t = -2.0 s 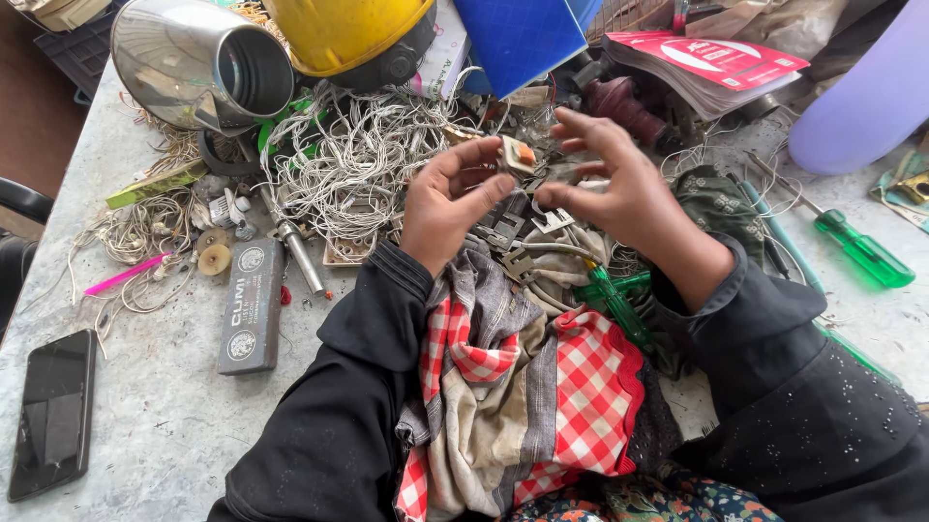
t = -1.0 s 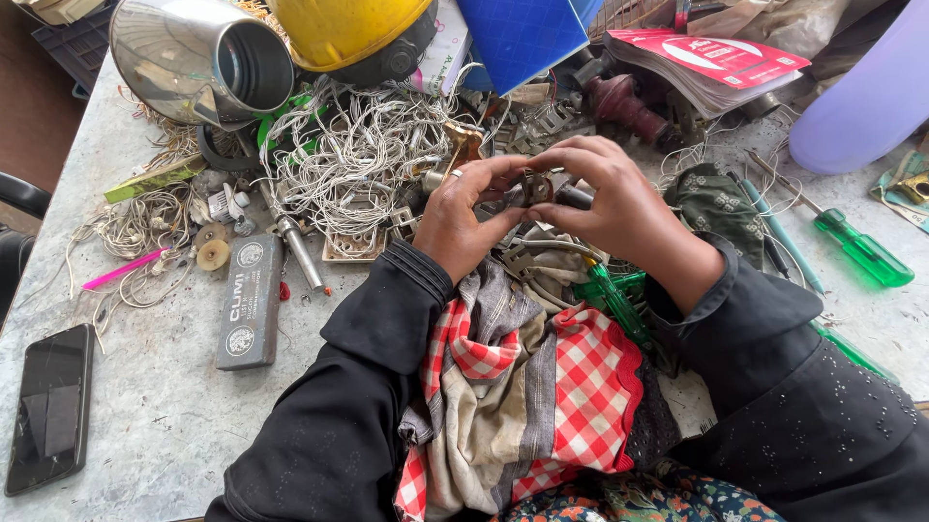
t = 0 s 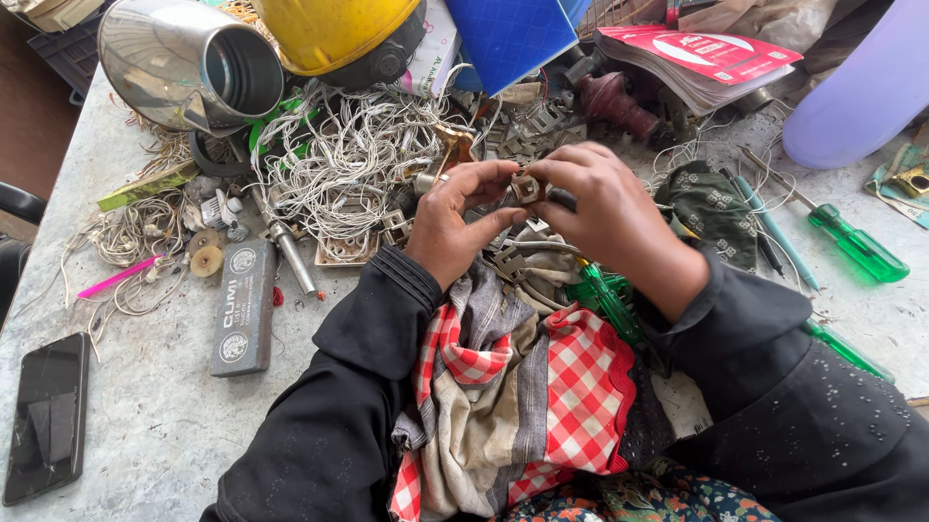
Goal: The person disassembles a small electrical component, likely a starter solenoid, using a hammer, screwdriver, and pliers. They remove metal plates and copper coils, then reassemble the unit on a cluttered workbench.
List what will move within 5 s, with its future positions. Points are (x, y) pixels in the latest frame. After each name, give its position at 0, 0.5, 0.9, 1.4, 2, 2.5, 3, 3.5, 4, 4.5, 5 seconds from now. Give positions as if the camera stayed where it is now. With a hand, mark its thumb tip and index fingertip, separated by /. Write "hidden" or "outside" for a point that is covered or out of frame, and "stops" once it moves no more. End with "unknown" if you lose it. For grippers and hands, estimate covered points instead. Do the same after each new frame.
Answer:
small copper coil on plastic bobbin: (527, 187) (515, 191) (518, 191) (555, 158) (520, 189) (430, 264) hidden hidden hidden hidden hidden
red checkered and grey cloth: (515, 384) (515, 384) (515, 384) (515, 384) (515, 384) (515, 384) (510, 374) (563, 324) (516, 331) (498, 327) (144, 436)
black-handled hammer: hidden hidden hidden hidden hidden (635, 219) (703, 195) (733, 181) (729, 201) (729, 201) (745, 204)
left hand: (523, 216)/(513, 166) (531, 213)/(496, 177) (533, 214)/(506, 173) (490, 174)/(480, 152) (511, 200)/(510, 156) (459, 302)/(477, 250) (477, 229)/(473, 221) (424, 106)/(402, 95) (472, 320)/(434, 253) (360, 268)/(371, 254) (80, 348)/(76, 339)
right hand: (534, 208)/(532, 169) (532, 212)/(520, 173) (532, 213)/(525, 172) (555, 176)/(561, 145) (521, 211)/(515, 151) (589, 225)/(610, 183) (630, 175)/(636, 169) (649, 167)/(649, 158) (554, 225)/(567, 207) (559, 151)/(549, 130) (602, 172)/(596, 170)

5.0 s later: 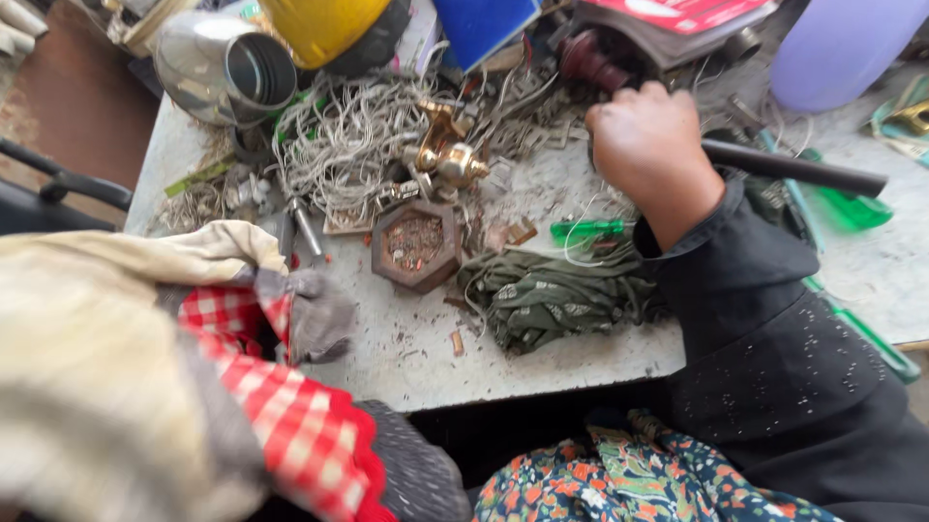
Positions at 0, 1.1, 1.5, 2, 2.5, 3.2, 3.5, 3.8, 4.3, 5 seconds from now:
small copper coil on plastic bobbin: hidden (409, 216) (421, 234) (428, 238) (435, 241) (438, 235) (431, 230) stops
red checkered and grey cloth: (203, 377) (292, 283) stops
black-handled hammer: (748, 158) (672, 141) (672, 141) (743, 140) (786, 124) (772, 55) (750, 22) (580, 183) (506, 212) (555, 217)
left hand: (156, 306)/(155, 301) (466, 243)/(459, 199) (485, 258)/(492, 197) (477, 263)/(504, 223) (483, 257)/(477, 248) (487, 233)/(492, 217) (472, 211)/(481, 188) (415, 172)/(432, 136) (422, 178)/(464, 149) (417, 179)/(462, 150)
right hand: (608, 138)/(603, 136) (505, 288)/(489, 271) (544, 247)/(523, 216) (695, 138)/(695, 111) (773, 123)/(773, 110) (775, 47)/(767, 26) (730, 40)/(744, 4) (571, 188)/(565, 166) (514, 222)/(498, 203) (554, 231)/(552, 212)

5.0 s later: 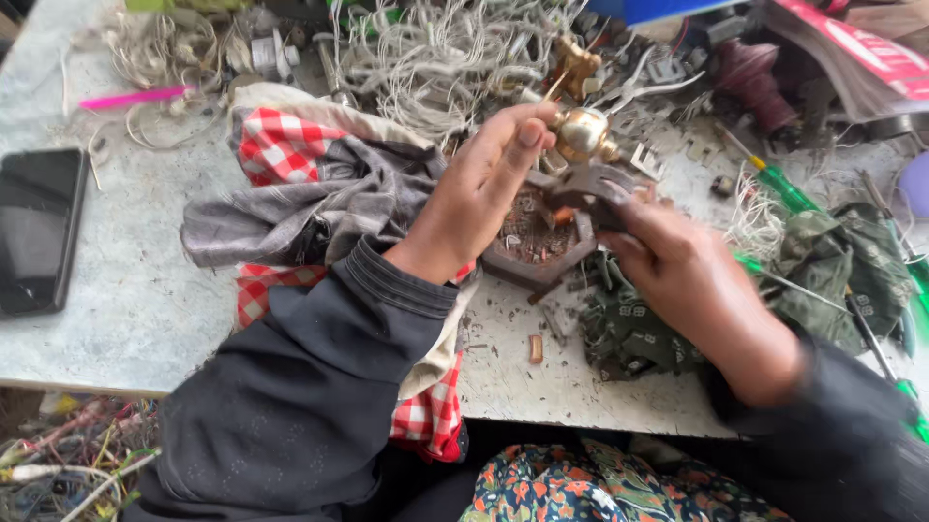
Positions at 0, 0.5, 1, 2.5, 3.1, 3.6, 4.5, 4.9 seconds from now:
small copper coil on plastic bobbin: (560, 215) (560, 215) (576, 197) (591, 218) (591, 214) (592, 221) (588, 220) (582, 219)
black-handled hammer: (653, 232) (678, 239) (769, 242) (768, 254) stops
left hand: (529, 134)/(553, 112) (535, 153)/(543, 134) (548, 225)/(563, 175) (555, 223)/(564, 207) (565, 231)/(570, 198) (571, 255)/(588, 203) (561, 250)/(559, 206) (554, 249)/(551, 210)
right hand: (618, 238)/(622, 218) (625, 239)/(613, 190) (685, 205)/(688, 165) (588, 241)/(597, 210) (587, 248)/(590, 211) (582, 249)/(585, 213) (583, 235)/(582, 210) (582, 226)/(568, 215)

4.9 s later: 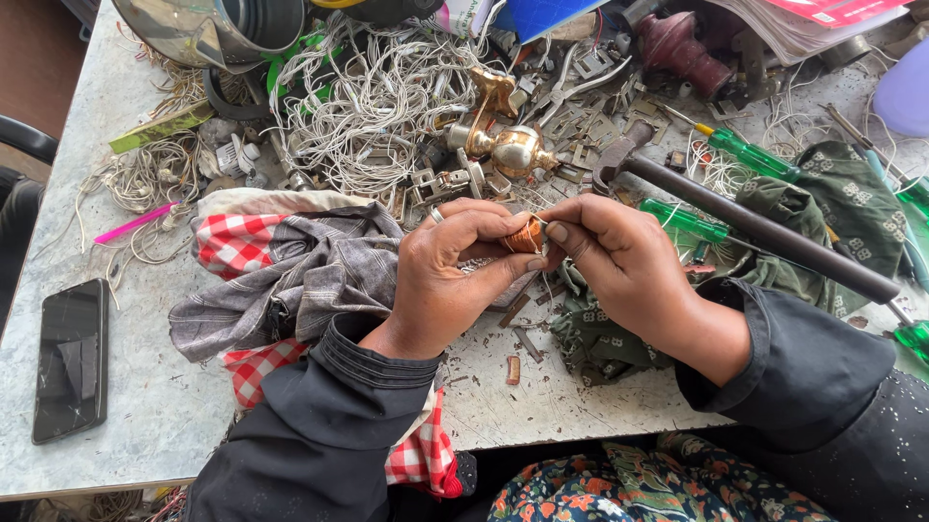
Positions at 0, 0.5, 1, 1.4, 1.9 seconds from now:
left hand: (531, 261)/(517, 225) (523, 259)/(515, 215) (527, 249)/(523, 200) (525, 249)/(527, 198) (522, 239)/(523, 194)
right hand: (556, 231)/(540, 223) (549, 234)/(534, 207) (550, 246)/(546, 213) (542, 257)/(551, 231) (545, 243)/(554, 217)

